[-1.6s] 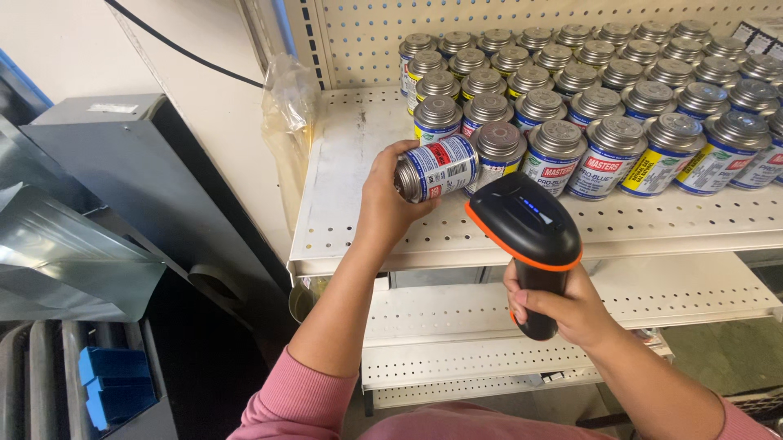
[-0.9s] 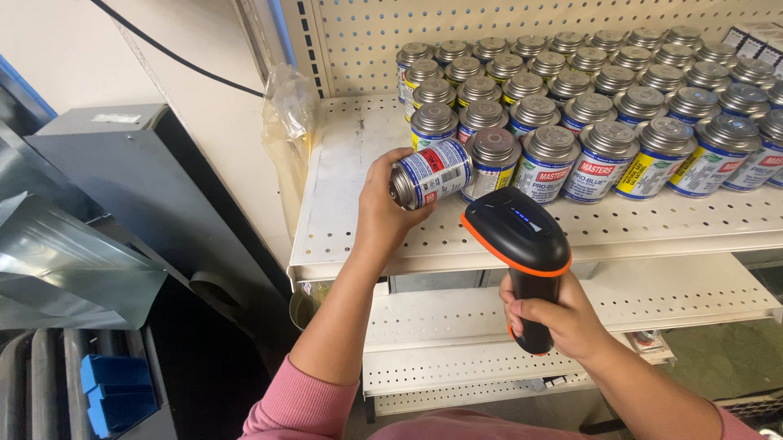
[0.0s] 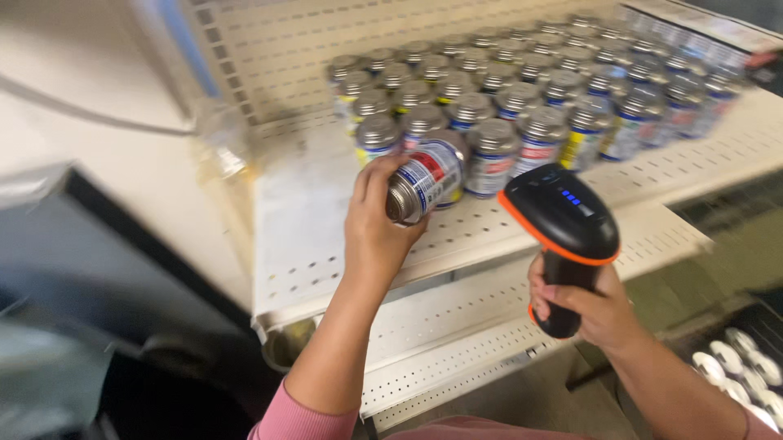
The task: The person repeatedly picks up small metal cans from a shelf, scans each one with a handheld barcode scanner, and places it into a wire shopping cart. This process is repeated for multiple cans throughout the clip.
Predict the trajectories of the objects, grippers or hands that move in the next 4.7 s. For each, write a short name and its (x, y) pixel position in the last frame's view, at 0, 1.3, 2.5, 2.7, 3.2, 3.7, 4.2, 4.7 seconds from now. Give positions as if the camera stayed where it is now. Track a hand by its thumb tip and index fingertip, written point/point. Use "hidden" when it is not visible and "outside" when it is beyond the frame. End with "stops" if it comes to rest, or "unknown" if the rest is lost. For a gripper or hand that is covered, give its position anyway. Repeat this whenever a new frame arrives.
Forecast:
black and orange barcode scanner: (563, 242) outside outside outside outside outside outside outside
metal can with blue and white label: (426, 178) outside outside outside outside outside outside outside
left hand: (427, 214)/(404, 162) outside (767, 403)/outside (776, 411)/outside (751, 418)/(778, 412) (744, 410)/(773, 411) (732, 398)/(773, 410) (751, 417)/(765, 417)
right hand: (541, 290)/(537, 273) outside outside outside outside outside outside outside

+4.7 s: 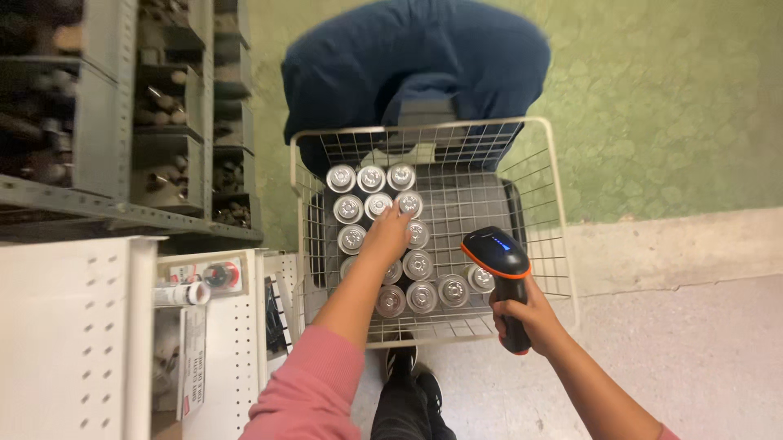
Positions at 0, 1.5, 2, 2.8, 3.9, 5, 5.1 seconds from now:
black and orange barcode scanner: (502, 275) outside hidden hidden hidden hidden hidden
right hand: (494, 308)/(495, 274) outside unknown

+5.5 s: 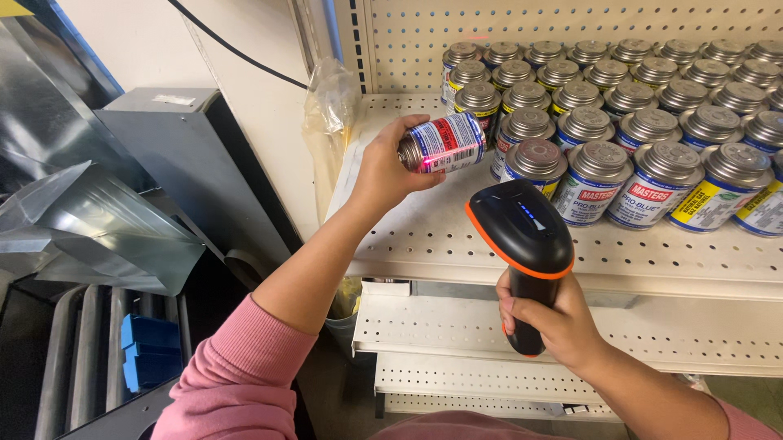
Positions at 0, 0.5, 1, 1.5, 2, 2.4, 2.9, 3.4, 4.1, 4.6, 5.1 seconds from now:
black and orange barcode scanner: (526, 253) (527, 257) (528, 245) (535, 242) outside outside outside outside outside outside outside
metal can with blue and white label: (443, 144) (444, 143) (440, 137) (441, 142) outside outside outside outside outside outside outside
left hand: (444, 178)/(427, 122) (445, 175)/(428, 121) (440, 172)/(424, 113) (439, 181)/(431, 113) (712, 333)/(770, 257) outside outside outside outside outside outside
right hand: (504, 302)/(509, 306) (504, 307)/(509, 310) (502, 296)/(507, 294) (502, 286)/(505, 276) outside outside outside outside outside outside outside

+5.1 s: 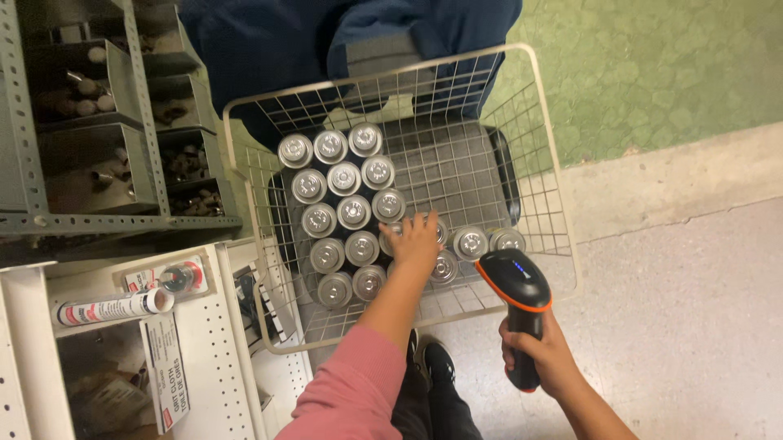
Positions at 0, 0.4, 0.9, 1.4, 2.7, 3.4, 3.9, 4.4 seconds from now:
black and orange barcode scanner: (519, 304) (522, 310) (524, 313) (537, 318) (600, 345) outside hidden hidden
left hand: (443, 249)/(434, 211) (410, 254)/(439, 219) (419, 274)/(441, 240) (435, 270)/(430, 240) (375, 348)/(367, 312) outside unknown
right hand: (505, 339)/(512, 323) (509, 345)/(515, 323) (512, 349)/(518, 325) (524, 354)/(530, 327) (585, 389)/(587, 342) outside unknown

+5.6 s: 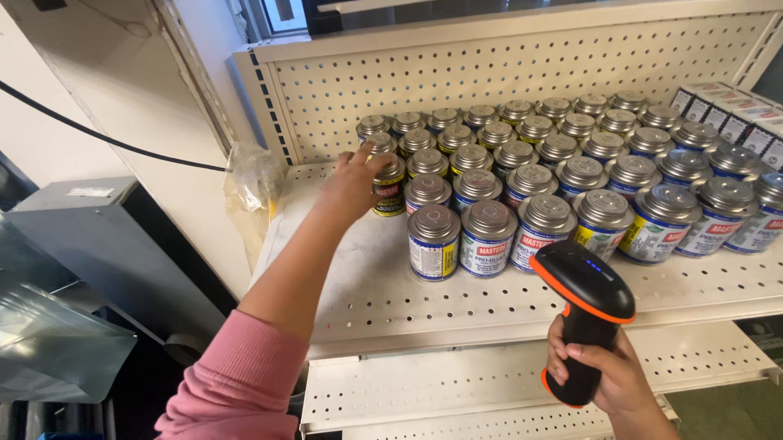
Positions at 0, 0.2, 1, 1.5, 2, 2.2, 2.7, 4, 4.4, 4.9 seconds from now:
black and orange barcode scanner: (584, 308) (587, 306) (570, 302) (608, 298) outside outside (655, 417) (645, 366) (646, 364) outside
metal can with black and yellow label: (387, 186) (385, 185) (355, 199) (405, 195) (649, 311) (704, 343) (613, 243) (576, 217) (574, 216) (664, 276)
left hand: (382, 198)/(393, 158) (387, 195)/(386, 155) (365, 208)/(330, 192) (417, 235)/(378, 173) (606, 344)/(624, 275) (656, 372)/(679, 305) (590, 281)/(589, 211) (562, 255)/(553, 181) (557, 255)/(550, 186) (637, 320)/(625, 234)
right hand: (569, 347)/(561, 320) (573, 344)/(567, 320) (556, 344)/(551, 317) (585, 343)/(582, 306) outside outside outside (591, 414)/(596, 416) (598, 415)/(601, 409) outside

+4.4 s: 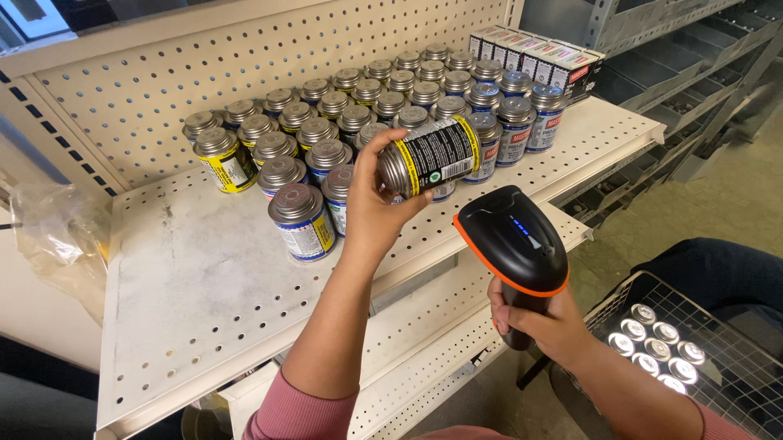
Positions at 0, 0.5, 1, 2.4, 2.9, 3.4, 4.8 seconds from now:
black and orange barcode scanner: (515, 258) (597, 302) outside outside outside outside outside
metal can with black and yellow label: (429, 156) (508, 184) (772, 288) (702, 408) (698, 413) (707, 407) (707, 407)
left hand: (429, 197)/(404, 137) (500, 227)/(472, 161) (715, 319)/(729, 251) (662, 420)/(695, 418) (662, 423)/(687, 420) (662, 418)/(695, 418) (628, 410)/(635, 403)
right hand: (497, 312)/(497, 307) (555, 345)/(557, 348) outside outside outside outside outside

